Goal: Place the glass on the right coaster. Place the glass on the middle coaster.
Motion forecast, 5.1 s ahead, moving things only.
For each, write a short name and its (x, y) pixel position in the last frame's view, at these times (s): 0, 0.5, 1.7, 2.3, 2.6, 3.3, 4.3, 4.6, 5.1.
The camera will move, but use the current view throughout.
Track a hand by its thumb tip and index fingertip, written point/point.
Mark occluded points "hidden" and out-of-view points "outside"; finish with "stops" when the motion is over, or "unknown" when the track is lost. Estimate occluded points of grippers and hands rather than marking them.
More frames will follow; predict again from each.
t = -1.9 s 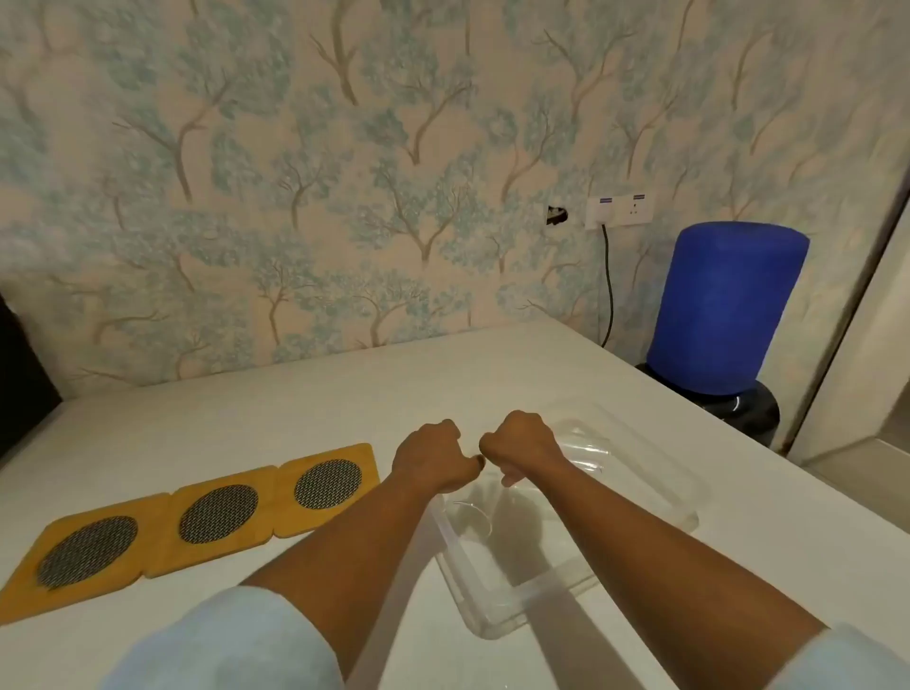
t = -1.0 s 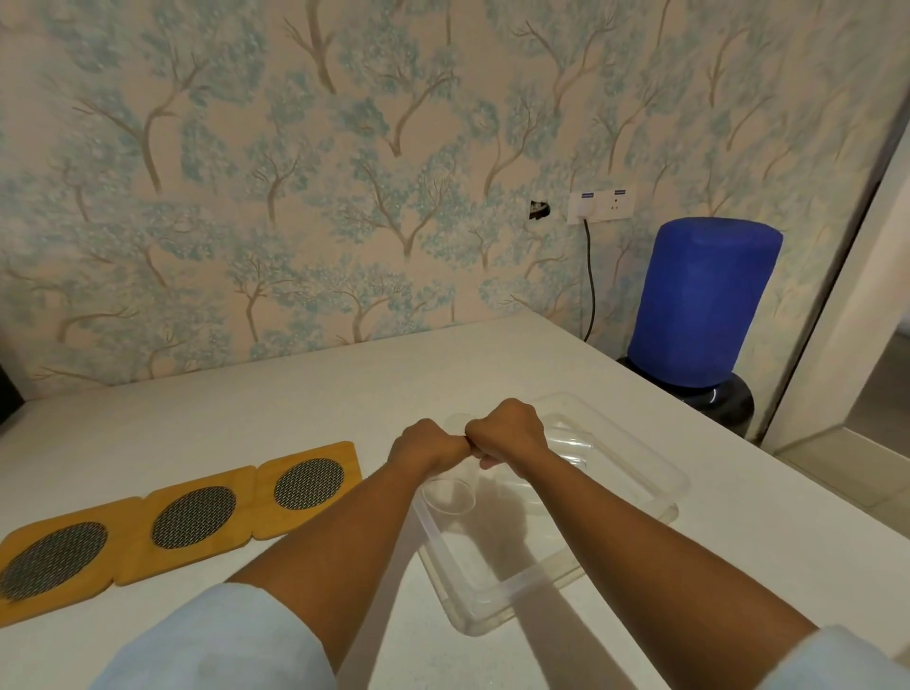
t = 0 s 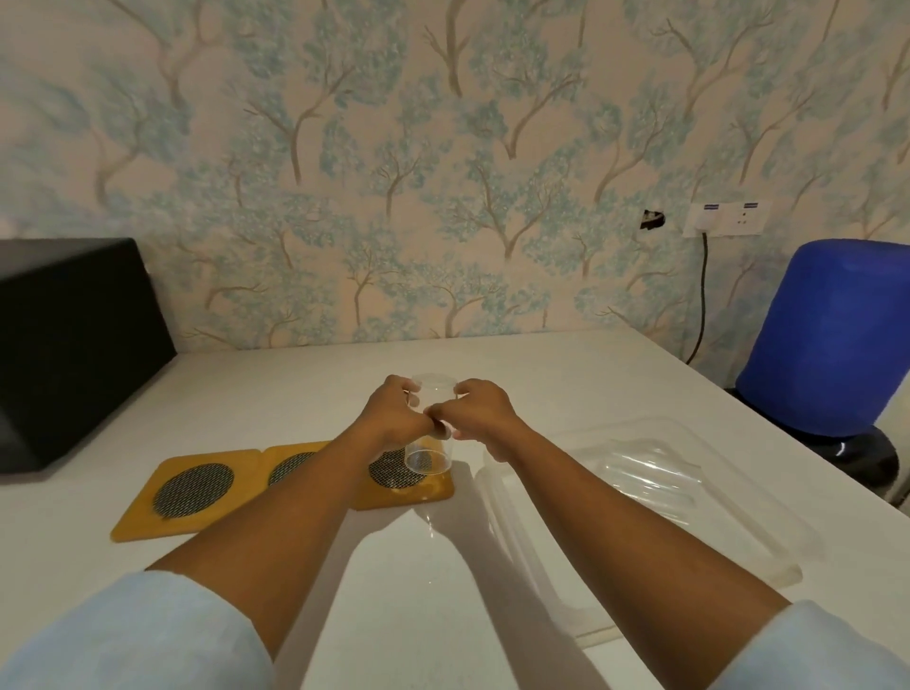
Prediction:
clear drinking glass: (429, 424) (402, 427) (397, 434) stops
clear drinking glass: (647, 492) (647, 492) (647, 492) (647, 492) (647, 492) (653, 493) (365, 432) (323, 431) (295, 442)
left hand: (448, 432)/(419, 388) (416, 442)/(387, 399) (416, 457)/(355, 414) (438, 542)/(407, 505) (448, 563)/(416, 521) (448, 566)/(416, 520) (354, 560)/(333, 526) (351, 560)/(328, 526) (349, 554)/(319, 512)
right hand: (433, 414)/(451, 403) (399, 431)/(419, 411) (443, 435)/(470, 397) (563, 480)/(565, 460) (593, 502)/(597, 478) (592, 513)/(601, 498) (335, 419)/(378, 389) (293, 419)/(336, 395) (266, 436)/(307, 411)

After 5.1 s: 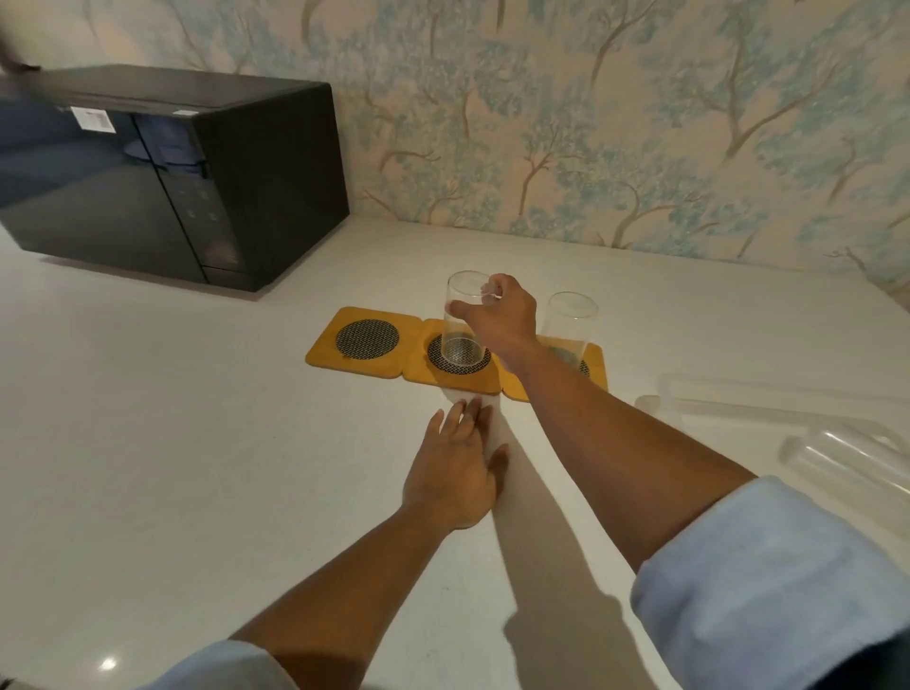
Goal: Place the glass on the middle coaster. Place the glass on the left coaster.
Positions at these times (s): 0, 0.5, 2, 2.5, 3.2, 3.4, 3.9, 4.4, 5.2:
clear drinking glass: (850, 467) (850, 467) (850, 467) (850, 467) (875, 484) (831, 461) (729, 337) (570, 314) (393, 294)
left hand: (510, 437)/(483, 390) (511, 439)/(480, 389) (600, 455)/(591, 417) (641, 472)/(622, 429) (640, 471)/(623, 426) (640, 472)/(622, 427) (601, 457)/(589, 424) (495, 435)/(488, 406) (408, 414)/(397, 388)
right hand: (446, 305)/(482, 290) (439, 310)/(475, 287) (660, 316)/(684, 292) (774, 393)/(806, 375) (836, 475)/(853, 454) (824, 472)/(851, 443) (726, 339)/(798, 318) (558, 304)/(608, 273) (364, 291)/(405, 269)

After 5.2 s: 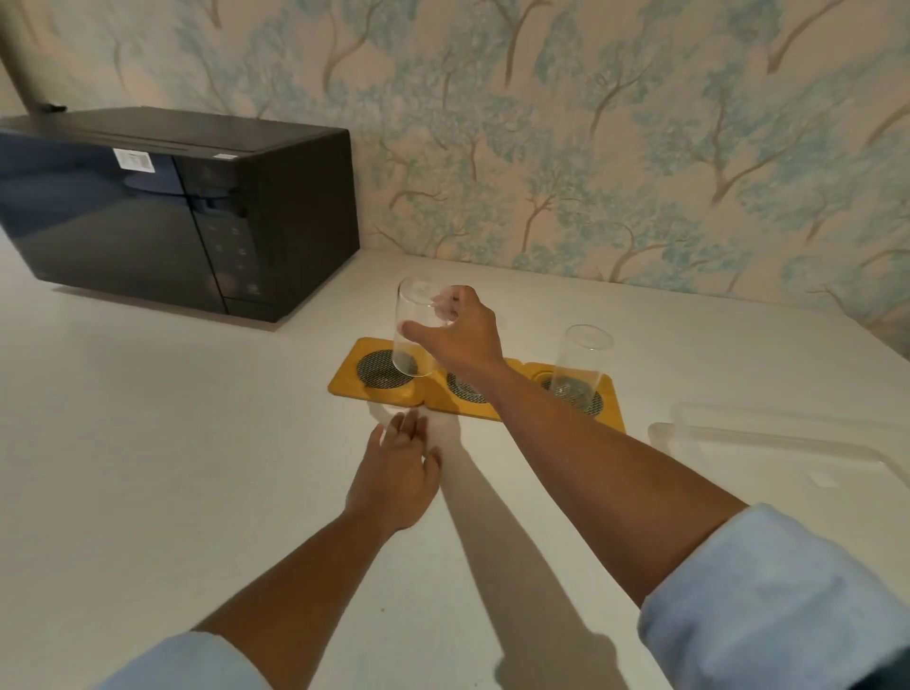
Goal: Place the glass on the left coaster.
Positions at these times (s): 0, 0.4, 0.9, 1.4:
clear drinking glass: (418, 326) (389, 323) (379, 333) (376, 333)
left hand: (437, 443)/(422, 416) (437, 439)/(418, 403) stops
right hand: (401, 324)/(437, 303) (375, 324)/(409, 305) (367, 336)/(400, 316) (361, 333)/(404, 311)

